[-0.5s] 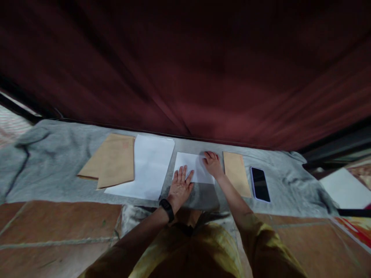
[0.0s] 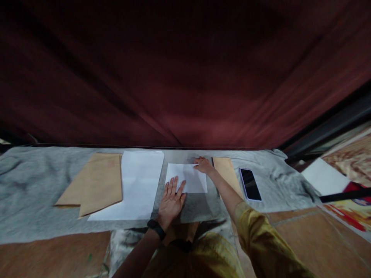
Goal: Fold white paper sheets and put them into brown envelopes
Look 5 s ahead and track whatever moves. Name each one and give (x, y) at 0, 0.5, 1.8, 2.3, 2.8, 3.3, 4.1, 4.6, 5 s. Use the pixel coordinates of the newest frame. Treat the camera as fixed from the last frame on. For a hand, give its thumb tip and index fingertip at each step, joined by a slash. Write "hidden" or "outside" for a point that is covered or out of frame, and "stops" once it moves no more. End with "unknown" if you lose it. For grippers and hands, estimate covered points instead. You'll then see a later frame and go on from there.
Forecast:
left hand: (183, 195)/(185, 182) (177, 198)/(173, 183) (200, 186)/(198, 174) (184, 183)/(180, 172) (190, 212)/(190, 196) (193, 214)/(193, 198) stops

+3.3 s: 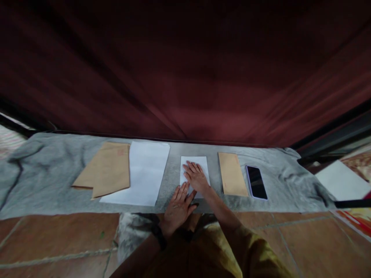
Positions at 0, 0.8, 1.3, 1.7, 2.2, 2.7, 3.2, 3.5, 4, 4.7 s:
left hand: (195, 206)/(196, 191) (197, 208)/(197, 192) (196, 206)/(197, 190) (196, 208)/(197, 191) (196, 210)/(199, 194) (195, 208)/(198, 193) (187, 208)/(187, 191) (189, 200)/(190, 186) (197, 179)/(194, 167) (184, 202)/(191, 191)
right hand: (185, 174)/(183, 167) (195, 187)/(192, 176) (201, 191)/(200, 178) (201, 196)/(199, 184) (204, 196)/(204, 185) (200, 204)/(199, 190) (204, 205)/(205, 190) stops

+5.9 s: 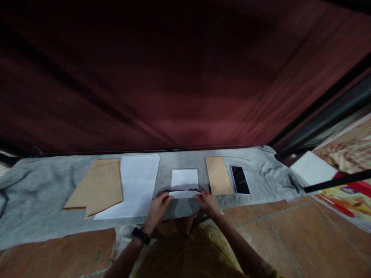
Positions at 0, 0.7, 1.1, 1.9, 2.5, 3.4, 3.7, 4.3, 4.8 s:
left hand: (171, 196)/(172, 198) (174, 180)/(172, 181) (174, 185)/(172, 178) (173, 182)/(173, 178) (173, 182)/(173, 178) (185, 186)/(183, 177) (183, 187)/(183, 176) (179, 184)/(176, 174) (179, 175)/(180, 169)
right hand: (197, 195)/(195, 194) (196, 182)/(197, 184) (195, 180)/(199, 181) (195, 177)/(200, 176) (186, 186)/(187, 176) (188, 186)/(187, 176) (192, 184)/(193, 175) (185, 183)/(187, 173) (185, 182)/(187, 173)

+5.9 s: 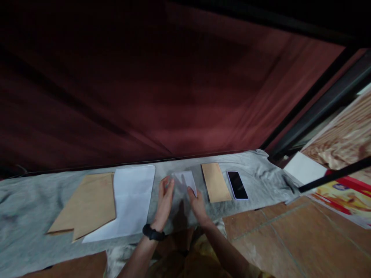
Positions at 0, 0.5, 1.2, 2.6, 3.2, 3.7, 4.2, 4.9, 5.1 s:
folded white paper sheet: (184, 185) (178, 191) (178, 195) (179, 196) stops
left hand: (172, 182)/(171, 180) (171, 195)/(170, 194) (169, 197)/(170, 194) (166, 196)/(165, 191) (176, 213)/(183, 202) (180, 203)/(178, 191) (171, 207)/(166, 194) (179, 219)/(177, 205) (178, 219)/(177, 204)
right hand: (188, 189)/(185, 186) (190, 192)/(188, 193) (179, 205)/(179, 192) (190, 194)/(193, 196) (196, 199)/(194, 195) (185, 201)/(182, 190) (184, 200)/(182, 190) (175, 203)/(172, 195) (180, 200)/(178, 190)

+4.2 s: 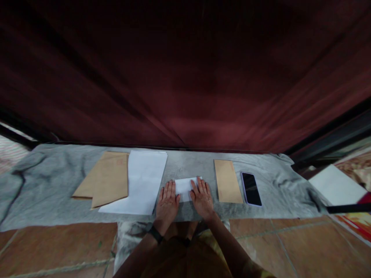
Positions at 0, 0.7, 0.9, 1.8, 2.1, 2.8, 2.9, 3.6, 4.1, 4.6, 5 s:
folded white paper sheet: (188, 189) (190, 189) (189, 189) (188, 189) (190, 183) (186, 195) (185, 195) (188, 196) (188, 194) (185, 191) (186, 209)
left hand: (178, 196)/(176, 183) (185, 210)/(184, 195) (185, 210)/(185, 195) (180, 184)/(183, 180) (183, 178)/(185, 177) (170, 213)/(187, 205) (172, 213)/(188, 204) (183, 207)/(178, 192) (191, 211)/(189, 193) (179, 192)/(180, 190) (184, 197)/(183, 197)
right hand: (192, 192)/(192, 182) (183, 194)/(181, 184) (188, 191)/(187, 182) (195, 191)/(196, 180) (203, 181)/(199, 172) (191, 201)/(188, 191) (189, 200)/(188, 189) (201, 195)/(200, 185) (198, 192)/(197, 193) (199, 196)/(196, 193) (197, 204)/(196, 201)

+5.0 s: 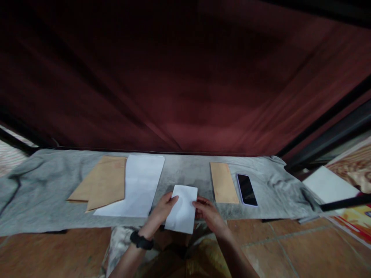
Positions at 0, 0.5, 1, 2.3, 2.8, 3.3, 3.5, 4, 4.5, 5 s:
folded white paper sheet: (182, 208) (183, 195) (185, 188) (181, 191) (182, 192) (182, 192) (182, 192) (186, 185) stops
brown envelope: (108, 182) (108, 182) (108, 182) (108, 182) (109, 184) (111, 186) (134, 181) (157, 185) (171, 186) (167, 207)
left hand: (180, 196)/(179, 197) (176, 198)/(174, 194) (182, 203)/(184, 192) (179, 196)/(178, 184) unknown
right hand: (193, 202)/(192, 201) (197, 194)/(197, 194) (197, 191)/(200, 192) (188, 194)/(186, 185) (184, 196)/(185, 185) (184, 196)/(186, 185) (183, 193)/(185, 184) (175, 194)/(172, 191) (186, 194)/(182, 197) (183, 203)/(179, 203)

